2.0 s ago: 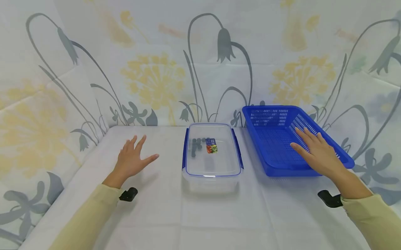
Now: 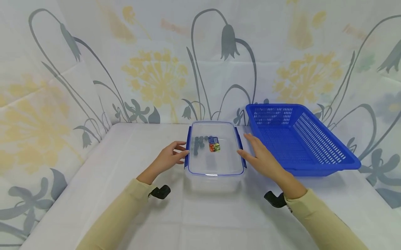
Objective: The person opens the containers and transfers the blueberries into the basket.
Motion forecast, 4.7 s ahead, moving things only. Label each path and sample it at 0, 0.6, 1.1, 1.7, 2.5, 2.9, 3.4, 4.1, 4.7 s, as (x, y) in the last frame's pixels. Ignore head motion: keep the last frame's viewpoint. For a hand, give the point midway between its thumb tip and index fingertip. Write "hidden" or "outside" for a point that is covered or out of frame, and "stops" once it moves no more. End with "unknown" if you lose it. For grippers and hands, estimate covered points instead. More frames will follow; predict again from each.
left hand: (190, 147) (190, 146) (190, 146) (189, 147) (185, 153) (192, 152) (194, 153) (193, 153) (192, 163)
right hand: (242, 142) (238, 150) (239, 151) (239, 151) (241, 148) (242, 147) (243, 146) (248, 153) (241, 165)

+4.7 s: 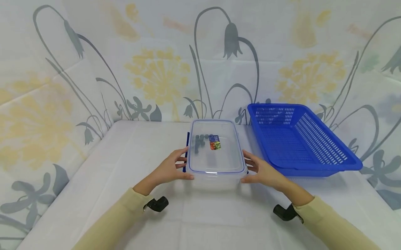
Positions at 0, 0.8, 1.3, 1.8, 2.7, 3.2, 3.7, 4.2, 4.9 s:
clear plastic lid with blue rim: (216, 146) (216, 144) (216, 142) (216, 141) (212, 134) (196, 130) (175, 129) (159, 130) (142, 138)
left hand: (193, 161) (193, 157) (194, 155) (194, 154) (186, 144) (170, 137) (151, 136) (132, 138) (116, 148)
right hand: (242, 164) (243, 160) (245, 151) (244, 150) (243, 146) (228, 143) (204, 145) (186, 148) (166, 153)

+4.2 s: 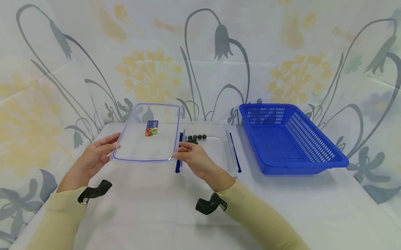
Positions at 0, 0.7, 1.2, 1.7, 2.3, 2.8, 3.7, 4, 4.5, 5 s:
clear plastic lid with blue rim: (150, 132) (133, 140) (132, 154) (132, 160) stops
left hand: (122, 140) (107, 151) (108, 164) (109, 171) (116, 157) (149, 148) (187, 153) (190, 154) stops
right hand: (178, 149) (158, 154) (155, 168) (156, 173) (151, 164) (163, 151) (198, 128) (203, 125) (203, 126) (208, 135)

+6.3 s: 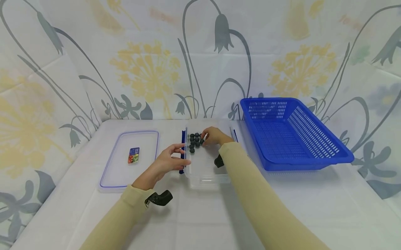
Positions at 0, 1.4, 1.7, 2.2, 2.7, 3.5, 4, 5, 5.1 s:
blueberry: (202, 141) (236, 101) (255, 100) (271, 108) (284, 119) (264, 134) stops
right hand: (204, 142) (237, 104) (255, 103) (270, 111) (283, 121) (285, 125) (273, 113) (230, 113) (225, 114)

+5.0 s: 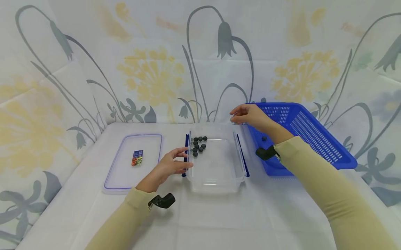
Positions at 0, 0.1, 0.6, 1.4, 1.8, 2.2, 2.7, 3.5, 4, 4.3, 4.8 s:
blueberry: (203, 146) (203, 146) (203, 146) (203, 146) (203, 146) (207, 149) (203, 134) (245, 109) (269, 118) (277, 127) (283, 131)
right hand: (232, 117) (227, 118) (208, 124) (206, 142) (206, 145) (209, 150) (205, 136) (246, 111) (269, 119) (277, 128) (283, 132)

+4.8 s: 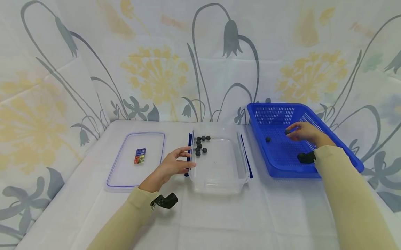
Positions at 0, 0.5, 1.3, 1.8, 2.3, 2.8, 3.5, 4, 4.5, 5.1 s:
blueberry: (288, 132) (278, 141) stops
right hand: (287, 133) (283, 127) (259, 120) (239, 123) (220, 128) (206, 132) (207, 144) (208, 150) (208, 152) (206, 145)

